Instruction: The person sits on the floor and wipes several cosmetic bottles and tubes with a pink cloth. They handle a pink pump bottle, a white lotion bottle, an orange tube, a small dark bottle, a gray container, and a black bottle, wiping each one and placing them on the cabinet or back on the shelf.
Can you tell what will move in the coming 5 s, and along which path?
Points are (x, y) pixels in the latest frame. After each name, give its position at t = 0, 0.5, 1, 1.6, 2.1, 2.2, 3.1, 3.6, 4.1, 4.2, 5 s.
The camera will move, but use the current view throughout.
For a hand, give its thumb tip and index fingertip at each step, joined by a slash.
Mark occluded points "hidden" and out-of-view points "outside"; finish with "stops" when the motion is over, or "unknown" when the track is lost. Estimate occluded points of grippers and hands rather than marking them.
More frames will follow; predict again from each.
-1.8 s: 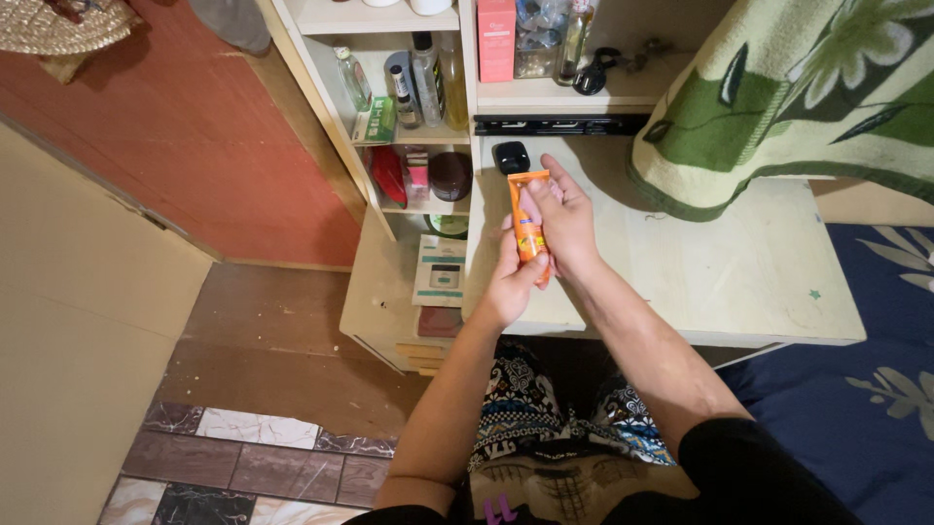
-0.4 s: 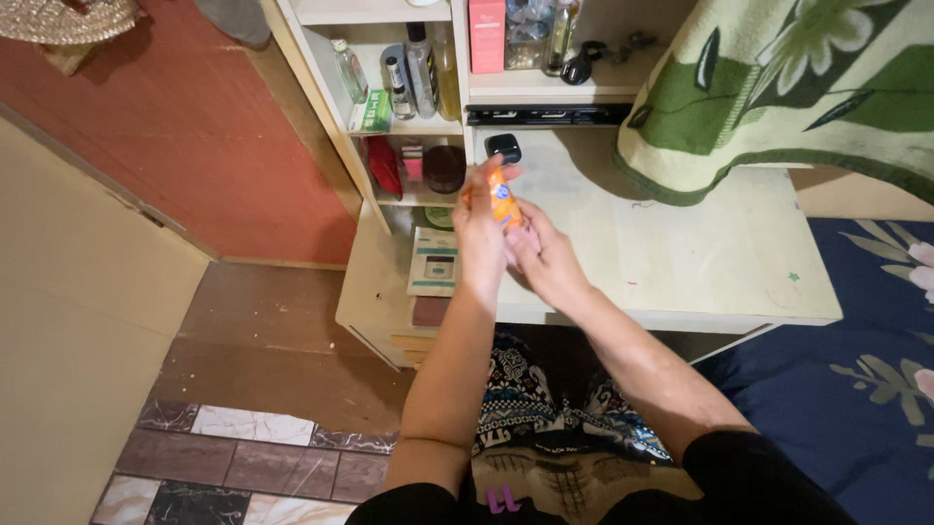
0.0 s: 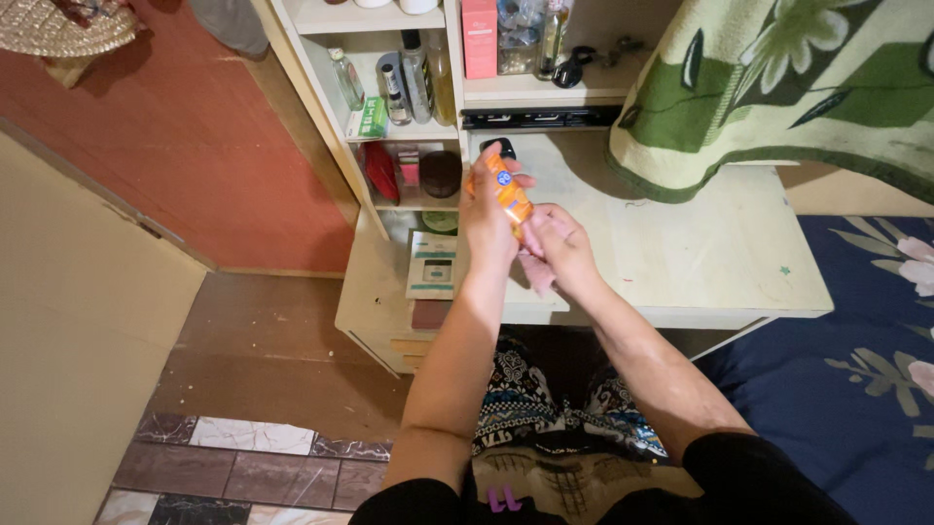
orange sunscreen tube: (511, 200) (548, 180) (558, 180) (551, 182) (549, 232) (552, 234) (518, 187) (508, 180) (501, 179) (498, 184) (529, 237)
pink cloth: (536, 267) (556, 274) (563, 278) (545, 249) (553, 219) (557, 214) (530, 254) (532, 256) (536, 251) (545, 236) (534, 181)
left hand: (479, 163)/(499, 146) (573, 177)/(553, 136) (579, 191)/(528, 141) (541, 186)/(542, 169) (542, 208)/(545, 190) (543, 212)/(545, 196) (501, 186)/(498, 174) (518, 199)/(507, 174) (512, 196)/(502, 180) (509, 194)/(500, 179) (544, 253)/(532, 202)
right hand: (535, 215)/(522, 214) (549, 231)/(540, 215) (589, 189)/(562, 197) (567, 196)/(558, 169) (560, 172)/(559, 192) (567, 164)/(562, 194) (533, 203)/(516, 193) (523, 207)/(517, 183) (530, 206)/(530, 192) (546, 186)/(547, 174) (517, 181)/(518, 178)

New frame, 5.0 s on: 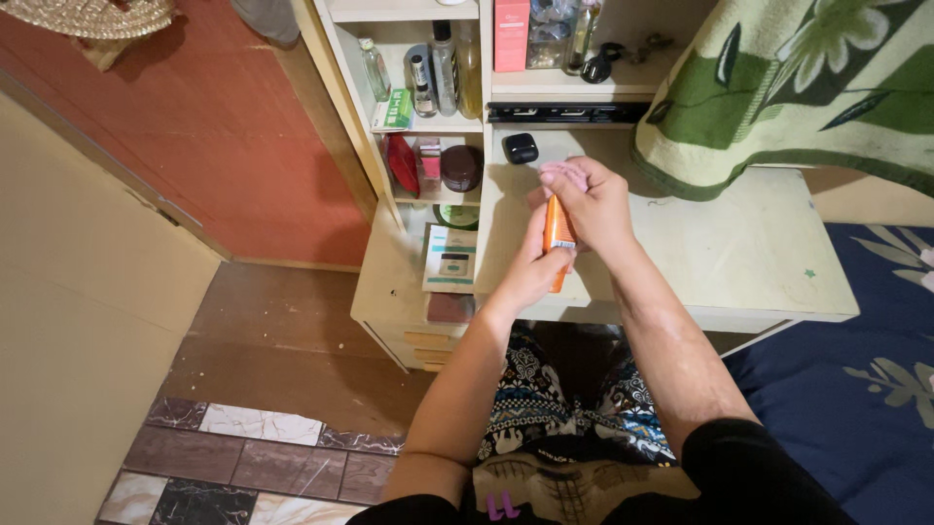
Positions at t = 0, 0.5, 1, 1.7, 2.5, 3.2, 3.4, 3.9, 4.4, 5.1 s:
orange sunscreen tube: (558, 233) (556, 223) (572, 233) (580, 257) (572, 211) (564, 202) (543, 188) (537, 181) stops
pink cloth: (566, 176) (576, 172) (591, 167) (569, 206) (612, 162) (595, 212) (587, 207) (580, 211) stops
left hand: (571, 250)/(560, 198) (568, 237)/(558, 194) (586, 248)/(582, 229) (564, 235)/(586, 252) (573, 229)/(581, 218) (565, 223)/(564, 212) (544, 207)/(537, 195) (540, 196)/(535, 184) (508, 195)/(509, 166) (432, 97)/(409, 77)
right hand: (549, 176)/(550, 173) (570, 173)/(572, 154) (588, 162)/(588, 155) (592, 154)/(581, 176) (608, 160)/(598, 150) (608, 159)/(593, 171) (625, 155)/(593, 164) (617, 170)/(589, 171) (603, 175)/(581, 177) (609, 171)/(586, 171)

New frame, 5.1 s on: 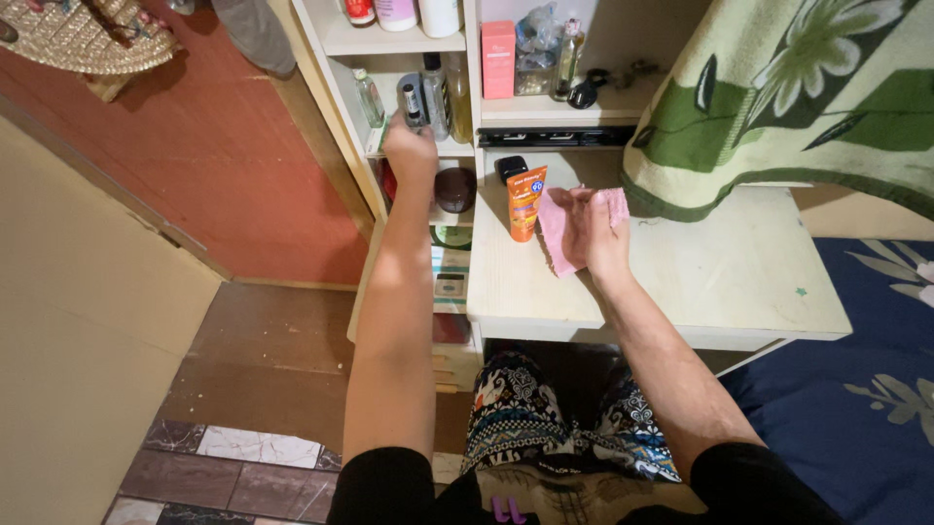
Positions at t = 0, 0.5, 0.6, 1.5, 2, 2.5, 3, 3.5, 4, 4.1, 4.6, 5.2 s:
pink cloth: (569, 229) (570, 227) (569, 227) (584, 242) (595, 227) (594, 228) (586, 239) (585, 249) (591, 257) (592, 260) (598, 248) (575, 277)
small glass bottle with dark cap: (413, 111) (416, 120) (419, 123) (584, 229) (583, 262) (584, 260) (588, 243) (593, 226) (580, 245) (581, 243) (581, 242) (575, 237)
left hand: (425, 125)/(403, 107) (427, 131)/(407, 125) (428, 133)/(407, 126) (576, 261)/(579, 242) (591, 263)/(594, 251) (594, 267)/(593, 242) (586, 263)/(585, 244) (580, 264)/(581, 248) (557, 253)/(571, 250) (558, 252)/(568, 249) (562, 259)/(573, 261) (556, 253)/(567, 247)
right hand: (597, 195)/(575, 195) (599, 195)/(579, 195) (599, 196)/(579, 196) (614, 232)/(604, 180) (597, 219)/(602, 208) (624, 207)/(600, 218) (592, 234)/(586, 212) (585, 241)/(583, 208) (592, 233)/(575, 215) (593, 235)/(581, 213) (594, 241)/(590, 222) (573, 282)/(578, 221)

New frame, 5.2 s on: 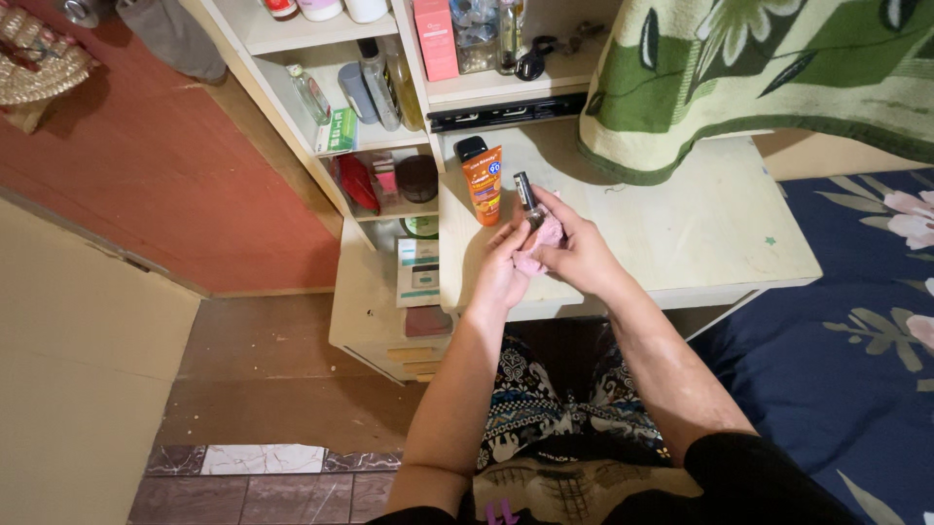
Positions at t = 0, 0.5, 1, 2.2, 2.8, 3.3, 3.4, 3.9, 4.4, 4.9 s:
pink cloth: (539, 245) (550, 249) (552, 227) (557, 221) (552, 226) (545, 215) (547, 214) (561, 227) (562, 221) (583, 208)
small glass bottle with dark cap: (530, 204) (529, 211) (549, 200) (539, 196) (545, 201) (534, 245) (534, 245) (535, 240) (547, 238) (534, 218)
left hand: (521, 225)/(531, 217) (523, 227)/(535, 224) (548, 240)/(553, 228) (541, 235)/(555, 232) (543, 237)/(548, 220) (547, 245)/(547, 226) (545, 247)/(545, 228) (550, 246)/(547, 228) (552, 244)/(545, 230) (542, 235)/(531, 209)
right hand: (537, 250)/(534, 189) (567, 248)/(535, 204) (550, 233)/(549, 172) (551, 213)/(543, 206) (553, 219)/(542, 211) (545, 208)/(539, 212) (548, 207)/(538, 214) (555, 215)/(541, 223) (555, 210)/(548, 207) (591, 193)/(581, 187)

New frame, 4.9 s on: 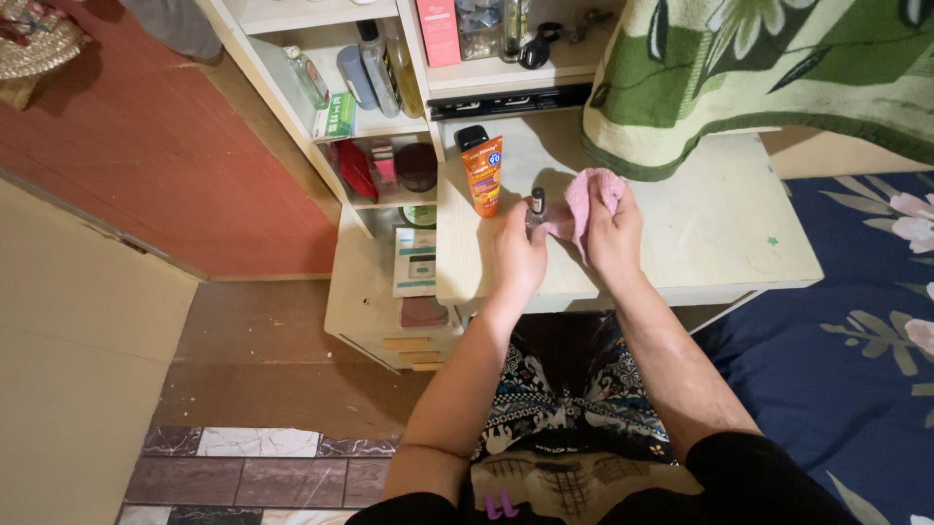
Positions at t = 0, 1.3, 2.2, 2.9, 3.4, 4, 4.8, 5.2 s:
pink cloth: (587, 201) (577, 202) (514, 246) (513, 245) (511, 258) (532, 244) (542, 271) (543, 276)
small glass bottle with dark cap: (536, 210) (531, 190) stops
gray container: (358, 77) (358, 77) (358, 77) (343, 58) (324, 88) (482, 197) (500, 224) (493, 224)
left hand: (543, 228)/(533, 200) (536, 224)/(517, 194) (355, 89)/(339, 36) (355, 77)/(339, 51) (355, 100)/(315, 76) (465, 198)/(451, 169) (507, 233)/(494, 191) (517, 233)/(507, 199)
right hand: (595, 186)/(585, 180) (588, 197)/(582, 182) (514, 236)/(507, 223) (513, 234)/(508, 222) (515, 247)/(511, 233) (531, 222)/(536, 177) (539, 225)/(529, 219) (538, 226)/(527, 235)

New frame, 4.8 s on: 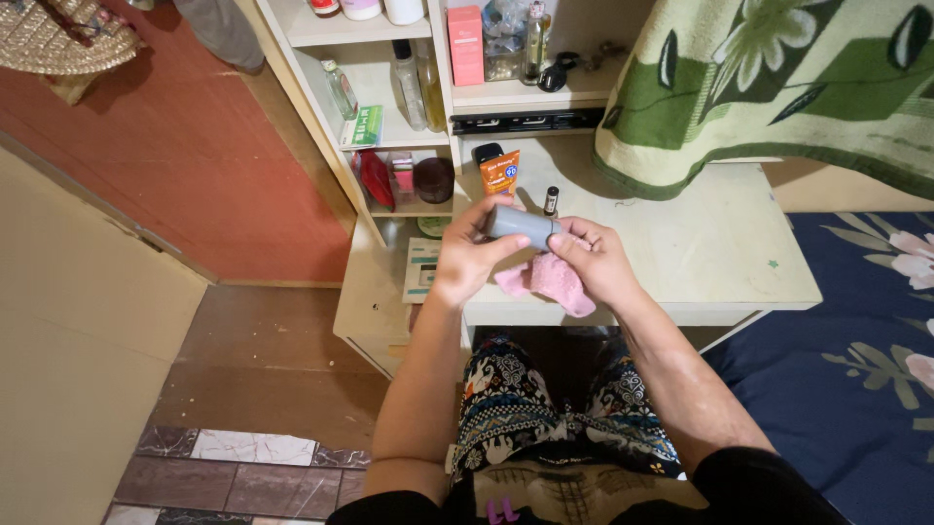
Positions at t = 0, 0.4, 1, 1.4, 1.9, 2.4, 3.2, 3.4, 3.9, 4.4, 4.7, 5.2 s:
pink cloth: (553, 281) (554, 287) (553, 275) (568, 291) (555, 278) (558, 233) (566, 231) (566, 241) (555, 245) (556, 242) (572, 237) (586, 236)
gray container: (522, 227) (515, 228) (515, 228) (525, 228) (516, 223) (523, 255) (543, 240) (535, 232) (531, 248) (537, 218) (532, 230) (543, 237)
left hand: (522, 243)/(512, 203) (532, 244)/(524, 212) (522, 240)/(519, 216) (534, 246)/(531, 215) (525, 240)/(521, 221) (548, 261)/(539, 230) (560, 266)/(550, 230) (553, 260)/(547, 233) (544, 260)/(544, 235) (537, 254)/(536, 222) (544, 258)/(547, 239) (552, 261)/(543, 220)
right hand: (552, 238)/(543, 232) (552, 238)/(540, 247) (531, 272)/(552, 235) (564, 227)/(542, 253) (543, 253)/(538, 243) (568, 225)/(564, 207) (577, 211)/(554, 210) (564, 235)/(550, 221) (549, 241)/(544, 223) (544, 248)/(549, 217) (564, 232)/(563, 219) (582, 222)/(567, 211)

